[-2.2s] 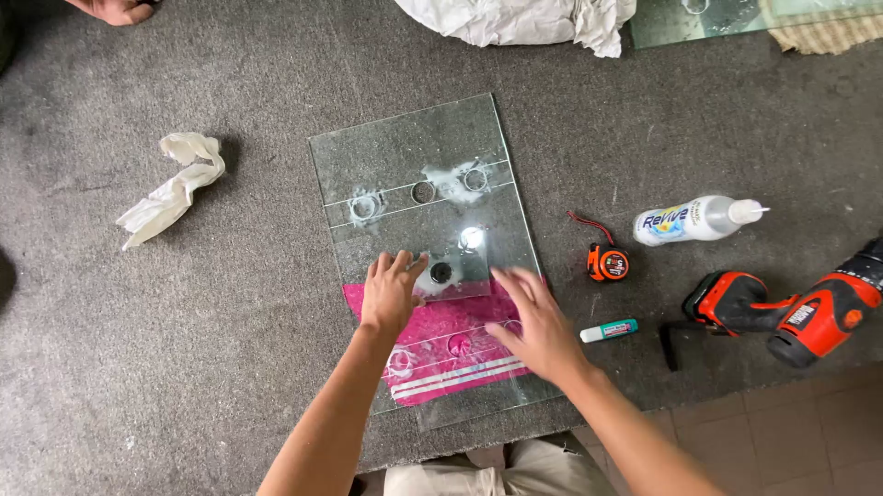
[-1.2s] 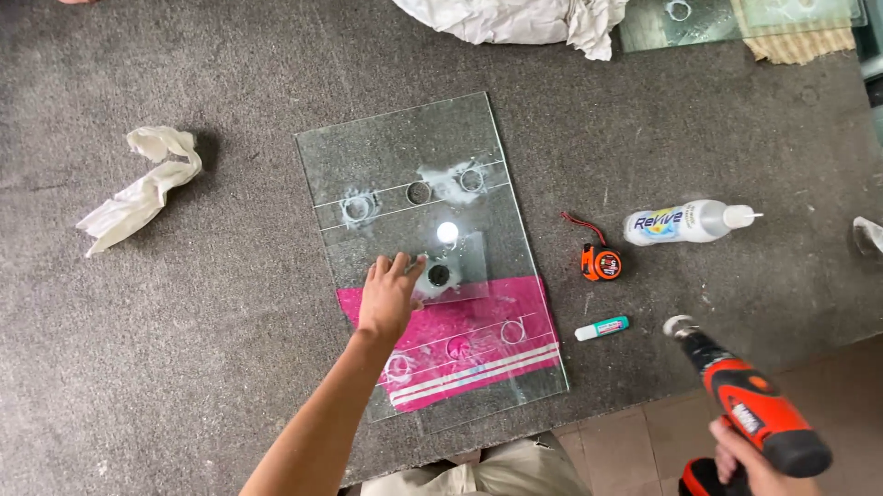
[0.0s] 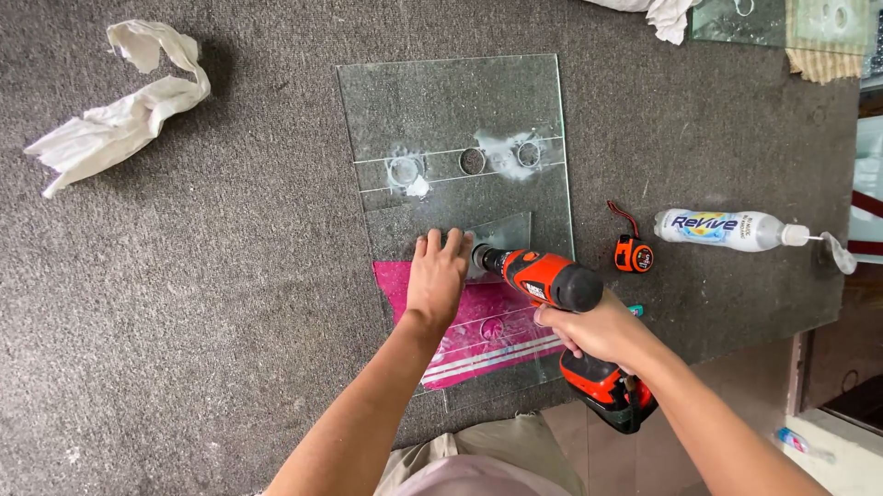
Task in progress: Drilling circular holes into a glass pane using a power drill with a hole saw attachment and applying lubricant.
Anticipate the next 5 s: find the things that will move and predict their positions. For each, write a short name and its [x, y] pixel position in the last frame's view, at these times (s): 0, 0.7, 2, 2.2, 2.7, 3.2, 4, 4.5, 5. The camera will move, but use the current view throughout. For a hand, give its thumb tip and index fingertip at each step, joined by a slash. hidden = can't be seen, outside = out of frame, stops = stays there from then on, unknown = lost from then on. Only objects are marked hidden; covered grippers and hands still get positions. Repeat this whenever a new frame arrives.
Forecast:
left hand: [455, 269]/[468, 243] [456, 263]/[467, 243] [456, 280]/[467, 244] [456, 283]/[466, 245] [456, 273]/[468, 244] [455, 267]/[468, 244] [458, 285]/[467, 243] [457, 288]/[467, 245] [458, 280]/[469, 244]
right hand: [541, 319]/[555, 344] [539, 318]/[556, 343] [541, 318]/[552, 332] [539, 315]/[551, 328] [537, 316]/[550, 326] [534, 317]/[552, 326] [535, 317]/[550, 325] [537, 319]/[551, 329] [531, 319]/[549, 320]

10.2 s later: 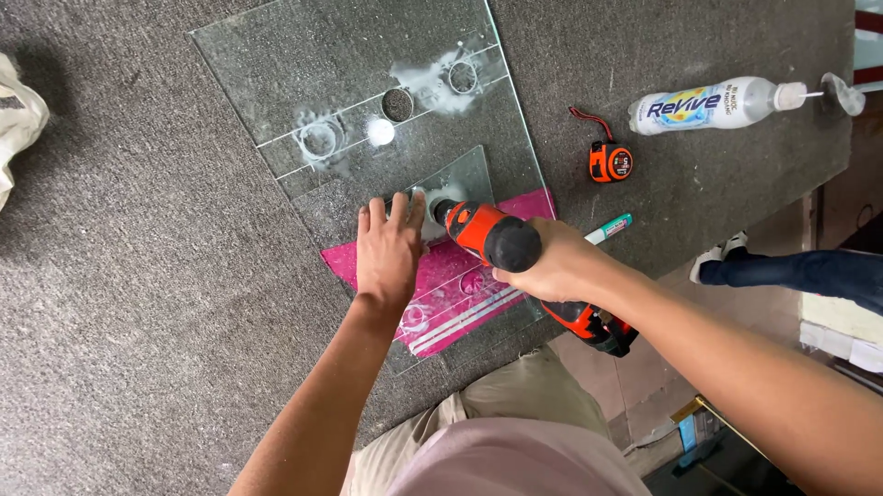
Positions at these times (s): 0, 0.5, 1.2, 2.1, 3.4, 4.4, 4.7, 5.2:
orange and black cordless drill: [502, 248] [502, 246] [503, 246] [498, 248] [505, 250] outside outside outside
small glass template with a hole: [441, 194] [442, 195] [442, 194] [441, 195] [443, 195] [466, 215] stops
left hand: [423, 254]/[418, 200] [423, 255]/[419, 201] [423, 257]/[419, 201] [423, 256]/[418, 202] [422, 255]/[419, 202] [439, 253]/[418, 182] stops
right hand: [493, 280]/[519, 268] [497, 286]/[519, 276] [499, 286]/[520, 279] [502, 280]/[520, 273] [500, 281]/[522, 270] [829, 170]/[839, 169] [785, 186]/[803, 175] [680, 262]/[712, 254]

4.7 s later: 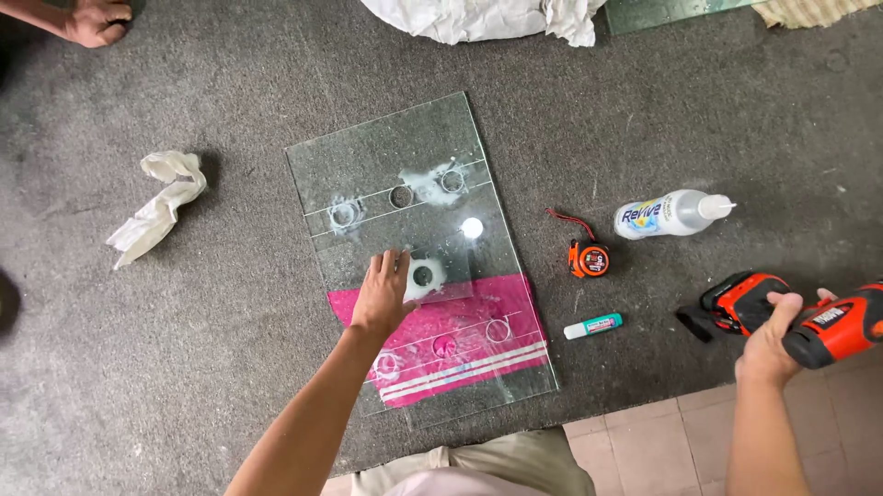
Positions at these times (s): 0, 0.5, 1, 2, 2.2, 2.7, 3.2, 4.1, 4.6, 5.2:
orange and black cordless drill: [807, 320] [803, 317] [803, 317] [803, 317] [803, 317] [803, 317] [803, 317] [611, 403] [194, 264] [252, 225]
small glass template with a hole: [424, 274] [426, 277] [441, 339] [555, 382] [553, 379] [491, 369] [250, 413] [248, 429] stops
left hand: [415, 306]/[404, 250] [419, 311]/[407, 248] [434, 382]/[415, 316] [448, 331]/[435, 283] [432, 334]/[413, 287] [489, 414]/[483, 326] [287, 414]/[236, 420] [369, 418]/[361, 395] [421, 285]/[461, 296] [416, 263]/[446, 271]
right hand: [794, 304]/[818, 295] [667, 368]/[711, 369] [482, 327]/[480, 318] [606, 401]/[590, 390] [604, 397]/[588, 387] [530, 371]/[515, 368] [694, 348]/[737, 355] [697, 434]/[687, 430] [476, 376]/[494, 399] [463, 348]/[471, 359]

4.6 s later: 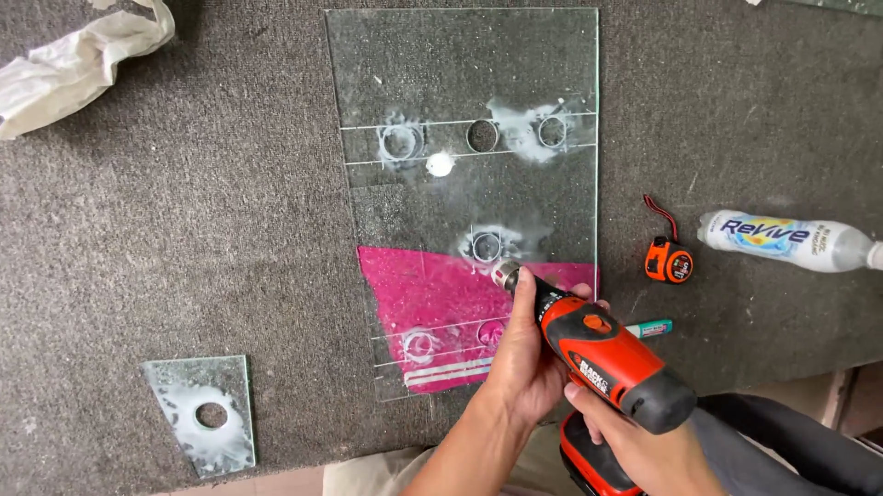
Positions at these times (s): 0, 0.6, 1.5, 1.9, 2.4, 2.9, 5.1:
orange and black cordless drill: [607, 366] [498, 220] [482, 216] [482, 217] [483, 218] [481, 214] [484, 195]
left hand: [520, 267]/[583, 296] [507, 232]/[555, 253] [499, 224]/[552, 241] [498, 224]/[550, 241] [498, 223]/[549, 242] stops
right hand: [573, 392]/[603, 428] [552, 353]/[568, 370] [548, 336]/[546, 319] [548, 345]/[550, 315] [553, 345]/[553, 324] [552, 343]/[552, 326] unknown

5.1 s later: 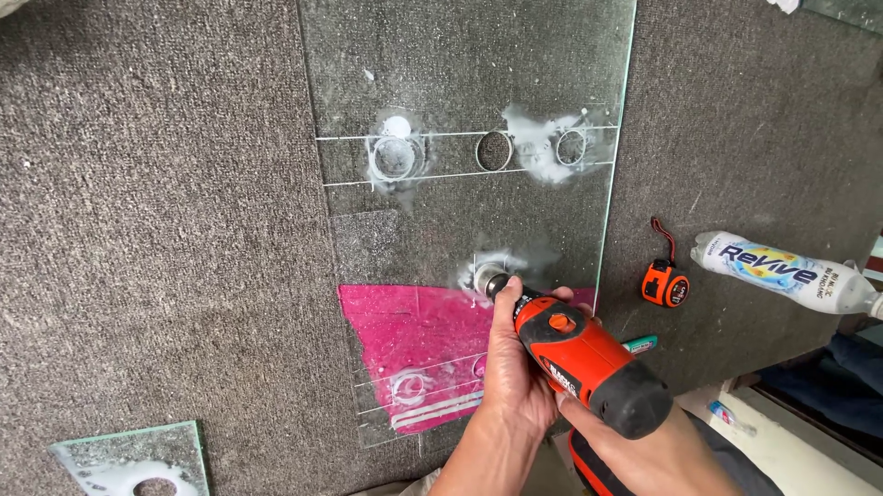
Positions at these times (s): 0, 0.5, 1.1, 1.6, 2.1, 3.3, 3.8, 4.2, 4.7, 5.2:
orange and black cordless drill: [579, 361] [578, 363] [575, 363] [566, 363] [564, 366] [573, 368] [573, 371] [570, 370] stops

